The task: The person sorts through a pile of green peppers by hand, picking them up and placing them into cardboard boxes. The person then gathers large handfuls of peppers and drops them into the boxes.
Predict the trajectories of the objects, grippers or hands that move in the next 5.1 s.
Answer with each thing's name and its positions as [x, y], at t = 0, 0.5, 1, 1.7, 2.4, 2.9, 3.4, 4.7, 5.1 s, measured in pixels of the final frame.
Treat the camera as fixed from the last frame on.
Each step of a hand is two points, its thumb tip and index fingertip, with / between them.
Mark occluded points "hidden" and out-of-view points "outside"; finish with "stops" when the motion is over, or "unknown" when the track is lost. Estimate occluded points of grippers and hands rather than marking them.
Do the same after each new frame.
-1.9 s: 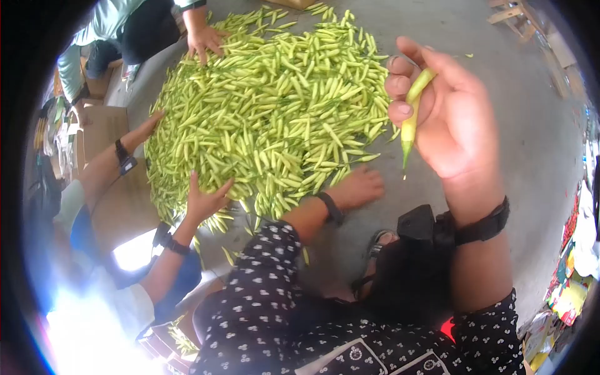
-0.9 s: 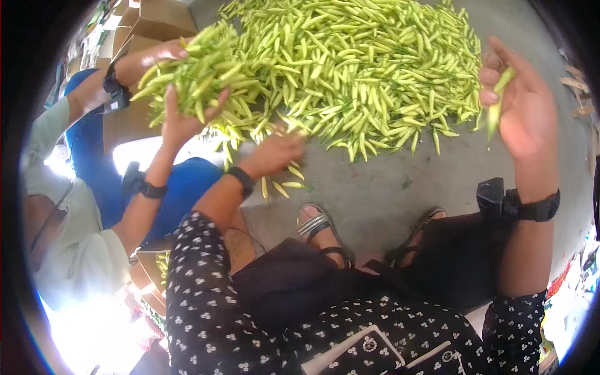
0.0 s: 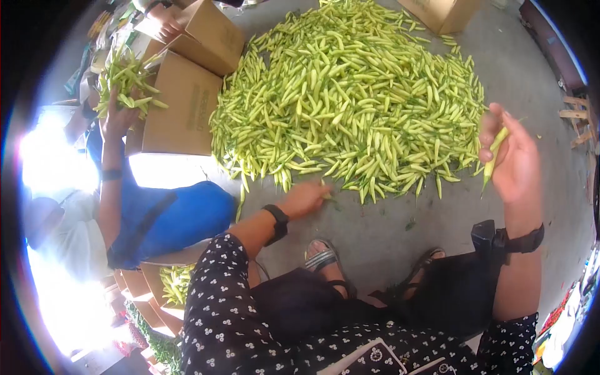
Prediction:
single green pepper: [492, 155] [492, 155] [483, 153] [489, 154] [491, 157] [475, 153] [457, 143] [477, 142] [483, 148]
handful of green peppers: hidden hidden hidden hidden [323, 98] [267, 83] [135, 88] hidden hidden
left hand: [321, 203]/[329, 196] [335, 92]/[305, 51] [344, 119]/[337, 79] [336, 114]/[338, 80] [330, 116]/[328, 83] [275, 87]/[257, 70] [130, 91]/[121, 86] [355, 127]/[348, 85] [369, 114]/[357, 72]
right hand: [506, 114]/[489, 107] [504, 116]/[490, 111] [494, 112]/[481, 108] [500, 114]/[488, 110] [501, 117]/[489, 112] [481, 110]/[469, 106] [460, 102]/[450, 100] [485, 106]/[473, 103] [492, 112]/[480, 107]

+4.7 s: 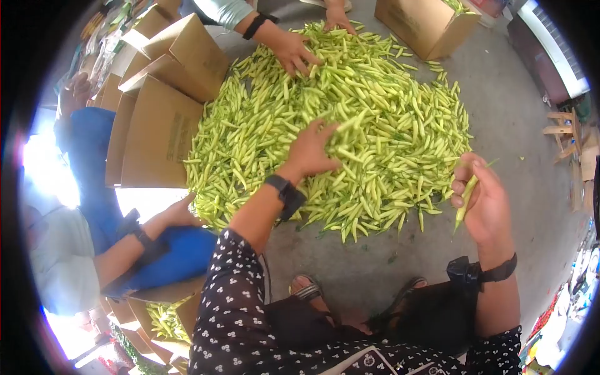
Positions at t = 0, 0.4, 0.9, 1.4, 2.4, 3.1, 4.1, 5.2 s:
single green pepper: [465, 199] [470, 204] [469, 208] [475, 213] [461, 211] [426, 207] [480, 121] [531, 131]
handful of green peppers: hidden hidden hidden [346, 139] [297, 150] [91, 96] hidden hidden
left hand: [338, 168]/[332, 122] [353, 153]/[342, 107] [358, 165]/[357, 127] [355, 158]/[356, 125] [312, 159]/[312, 141] [105, 101]/[94, 91] [451, 194]/[468, 179] [435, 189]/[451, 163]
right hand: [477, 162]/[465, 158] [484, 168]/[471, 162] [482, 171]/[470, 166] [488, 175]/[477, 169] [472, 170]/[461, 162] [443, 151]/[427, 144] [485, 117]/[469, 115] [537, 105]/[529, 101]

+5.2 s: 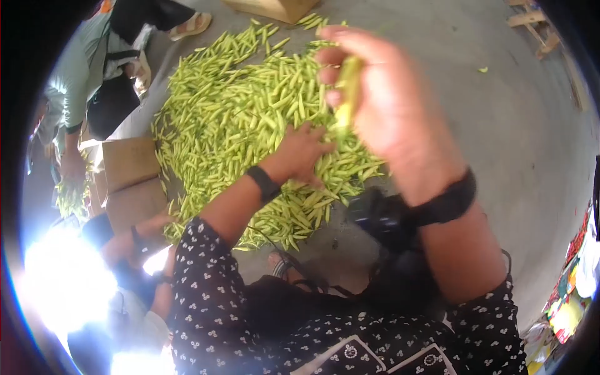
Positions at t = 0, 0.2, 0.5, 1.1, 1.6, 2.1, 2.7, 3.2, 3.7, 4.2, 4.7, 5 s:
single green pepper: [348, 96] [375, 141] [320, 186] [313, 168] [293, 158] [245, 187] [241, 191] [257, 188] [268, 191] [275, 194] [273, 184] [272, 178]
handful of green peppers: hidden hidden hidden hidden [299, 148] [102, 202] [118, 223] hidden hidden hidden hidden hidden
left hand: [322, 184]/[339, 143] [304, 211]/[326, 176] [315, 168]/[342, 148] [328, 159]/[346, 149] [298, 167]/[306, 144] [114, 200]/[101, 199] [121, 227]/[116, 227] [162, 221]/[146, 220] [222, 215]/[203, 206] [243, 215]/[230, 201] [263, 196]/[253, 184] [258, 199]/[252, 188]
right hand: [337, 35]/[324, 38] [367, 59]/[342, 54] [309, 112]/[286, 104] [298, 105]/[284, 99] [267, 120]/[265, 118] [219, 158]/[220, 158] [222, 169]/[224, 168] [239, 171]/[237, 168] [306, 162]/[300, 139] [270, 192]/[266, 181] [267, 181]/[267, 176] [260, 185]/[263, 179]

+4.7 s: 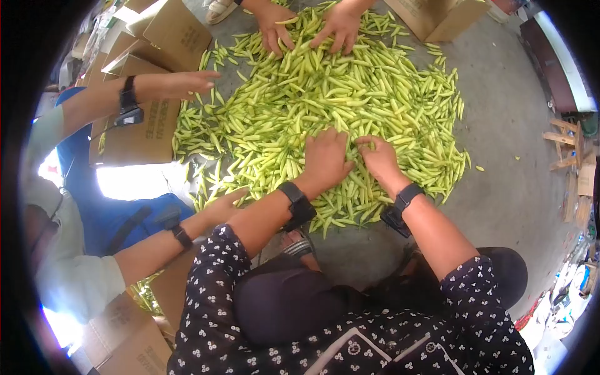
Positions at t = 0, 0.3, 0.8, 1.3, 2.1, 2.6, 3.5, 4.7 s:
single green pepper: [366, 153] [371, 147] [380, 152] [375, 158] [368, 166] [317, 156] [357, 127] hidden
open cardboard box: [125, 339] [125, 339] [125, 339] [125, 339] [125, 339] [125, 339] [124, 187] [184, 86]
left hand: [348, 160]/[344, 141] [346, 159]/[339, 145] [347, 158]/[354, 143] [268, 144]/[273, 138] [327, 158]/[328, 145] [164, 210]/[157, 200] [78, 307]/[67, 290] [300, 127]/[277, 91]
right hand: [360, 147]/[358, 143] [356, 147]/[355, 143] [378, 125]/[375, 130] [370, 135]/[369, 138] [357, 136]/[358, 138] [302, 124]/[309, 128] [358, 97]/[356, 100] [417, 139]/[418, 118]

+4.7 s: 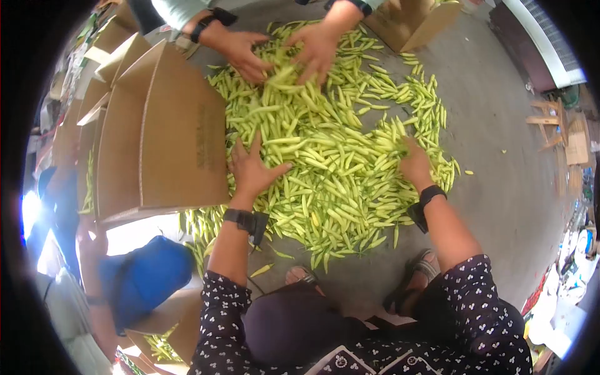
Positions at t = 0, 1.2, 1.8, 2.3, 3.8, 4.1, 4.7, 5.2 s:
large bunch of green peppers: hidden [333, 170] [315, 165] [89, 169] hidden hidden hidden hidden
large bunch of green peppers: hidden hidden hidden hidden [341, 220] [338, 209] [297, 184] [98, 156]
left hand: [287, 169]/[257, 133] [329, 204]/[313, 149] [312, 202]/[294, 150] [84, 168]/[61, 141] [336, 245]/[316, 201] [335, 234]/[313, 187] [305, 231]/[278, 178] [91, 177]/[71, 149]
right hand: [405, 159]/[403, 137] [358, 184]/[358, 151] [339, 184]/[340, 140] [84, 151]/[72, 88] [370, 218]/[367, 189] [359, 209]/[360, 180] [316, 187]/[314, 146] [107, 105]/[94, 81]

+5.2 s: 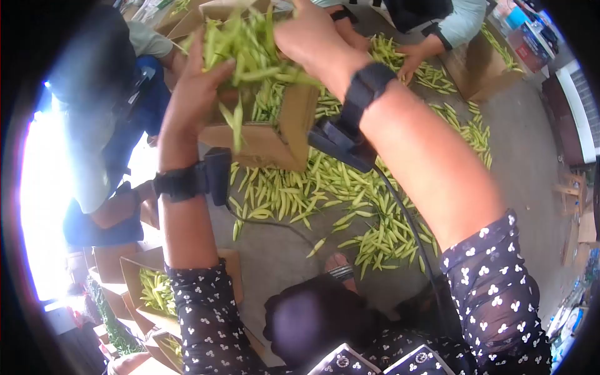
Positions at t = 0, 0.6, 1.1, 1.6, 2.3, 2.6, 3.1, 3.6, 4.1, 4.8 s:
large bunch of green peppers: hidden hidden hidden hidden [414, 169] [414, 174] [405, 145] [235, 45] hidden hidden
left hand: [234, 60]/[212, 30] [228, 72]/[221, 51] [350, 174]/[348, 142] [376, 174]/[380, 131] [403, 188]/[407, 143] [408, 197]/[410, 152] [396, 173]/[392, 118] [228, 67]/[214, 33] [348, 224]/[356, 209] [364, 191]/[377, 174]
right hand: [289, 19]/outside [276, 55]/[276, 55] [491, 206]/[493, 202] [476, 184]/[480, 190] [429, 162]/[429, 168] [425, 160]/[418, 166] [421, 131]/[406, 132] [242, 9]/[253, 25] [448, 170]/[452, 169] [404, 170]/[409, 165]

